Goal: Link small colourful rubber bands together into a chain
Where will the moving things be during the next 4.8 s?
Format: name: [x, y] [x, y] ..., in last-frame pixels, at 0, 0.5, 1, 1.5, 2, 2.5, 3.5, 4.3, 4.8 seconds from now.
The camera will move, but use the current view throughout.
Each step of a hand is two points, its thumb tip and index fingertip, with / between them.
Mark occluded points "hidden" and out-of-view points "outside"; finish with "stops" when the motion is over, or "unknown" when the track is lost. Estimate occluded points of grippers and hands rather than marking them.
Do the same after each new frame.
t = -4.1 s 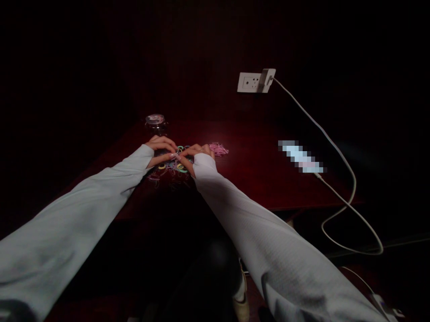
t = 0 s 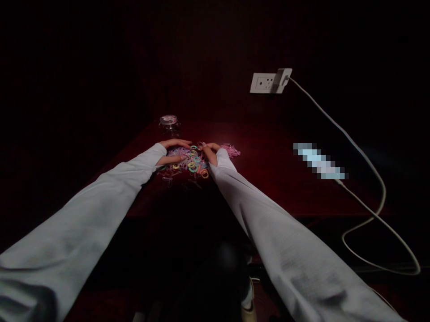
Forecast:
left hand: [188, 157]/[191, 149] [187, 148]/[189, 149] [188, 150]/[187, 152] [188, 150]/[185, 153] [187, 151]/[184, 154] [182, 146]/[180, 149] [184, 147]/[183, 151] [180, 142]/[178, 148] [184, 146]/[182, 151]
right hand: [198, 138]/[200, 151] [190, 150]/[191, 155] [191, 151]/[189, 159] [192, 150]/[190, 160] [190, 150]/[192, 159] [202, 143]/[202, 154] [234, 140]/[234, 146] [205, 147]/[204, 147] [191, 155]/[192, 155]

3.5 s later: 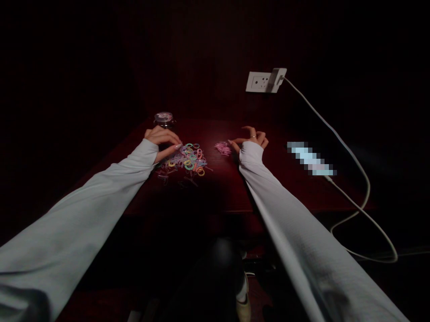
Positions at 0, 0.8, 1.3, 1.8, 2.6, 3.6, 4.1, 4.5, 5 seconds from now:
left hand: [180, 144]/[178, 149] [176, 140]/[174, 145] [180, 144]/[178, 149] [180, 145]/[177, 150] [187, 155]/[185, 155] [183, 150]/[180, 154] [184, 150]/[183, 152] [184, 147]/[181, 151] [182, 145]/[180, 150]
right hand: [230, 138]/[230, 144] [201, 144]/[201, 145] [187, 153]/[188, 153] [188, 155]/[189, 156] [187, 150]/[189, 152] [198, 141]/[197, 146] [186, 151]/[189, 153] [190, 146]/[191, 151] [198, 139]/[198, 147]

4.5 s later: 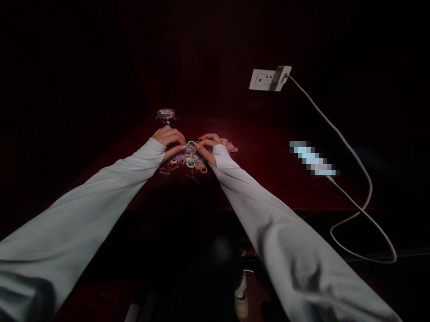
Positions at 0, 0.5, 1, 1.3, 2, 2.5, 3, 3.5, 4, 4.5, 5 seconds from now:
small pink rubber band: [195, 145] [199, 142] [202, 139] [209, 137] [240, 136] [233, 142] hidden hidden hidden hidden hidden
left hand: [186, 144]/[184, 148] [185, 143]/[183, 147] [182, 140]/[181, 145] [182, 140]/[181, 145] [182, 143]/[181, 147] [181, 142]/[179, 147] [174, 134]/[175, 136] [179, 148]/[181, 132] [180, 159]/[187, 144] [181, 148]/[183, 145] [181, 140]/[182, 138]
right hand: [192, 143]/[194, 148] [201, 137]/[201, 144] [210, 133]/[207, 143] [220, 130]/[215, 138] [239, 134]/[238, 139] [235, 137]/[233, 146] [241, 136]/[238, 141] [240, 138]/[237, 143] stops

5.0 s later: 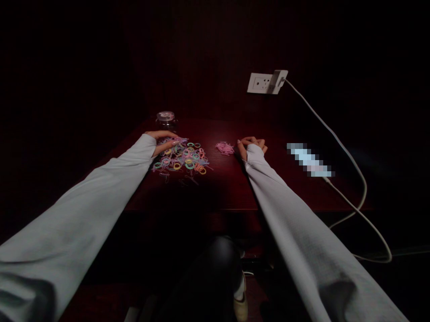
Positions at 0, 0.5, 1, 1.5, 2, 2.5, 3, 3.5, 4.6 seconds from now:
left hand: [180, 142]/[181, 140] [182, 145]/[187, 147] [185, 158]/[188, 152] [182, 148]/[182, 145] [183, 142]/[185, 143] [182, 139]/[186, 131] [176, 140]/[181, 144] [181, 143]/[179, 150] [194, 159]/[189, 146]
right hand: [236, 141]/[235, 146] [237, 141]/[235, 146] [237, 142]/[235, 147] [237, 142]/[235, 147] [237, 140]/[235, 147] [236, 140]/[234, 147] [229, 144]/[226, 143] [218, 149]/[214, 149] [201, 165]/[195, 159]

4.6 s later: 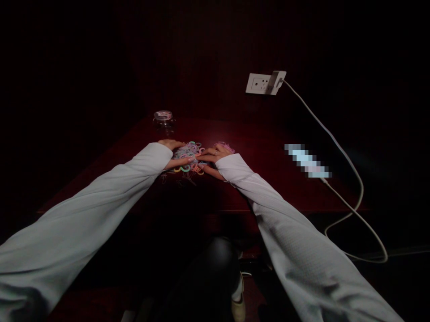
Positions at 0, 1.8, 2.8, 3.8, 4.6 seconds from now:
pile of multicoloured rubber bands: [187, 157] [185, 158] [173, 161] [177, 160] [177, 160]
left hand: [192, 160]/[187, 146] [184, 137]/[186, 134] unknown
right hand: [199, 165]/[192, 159] [210, 155]/[201, 149] [183, 151]/[179, 144] [203, 129]/[192, 131] [196, 145]/[192, 148]

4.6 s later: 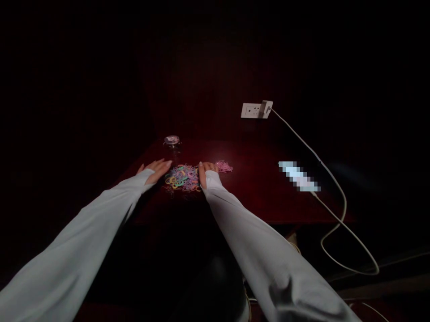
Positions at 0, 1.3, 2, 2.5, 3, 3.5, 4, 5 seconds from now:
pile of multicoloured rubber bands: [183, 177] [192, 178] [190, 179] [191, 178] [194, 178] [191, 177] stops
left hand: [171, 166]/[170, 164] [184, 173]/[184, 164] [182, 176]/[181, 165] [175, 174]/[180, 168] [186, 174]/[189, 169] [187, 176]/[192, 171] [185, 171]/[188, 169] [183, 168]/[187, 167]

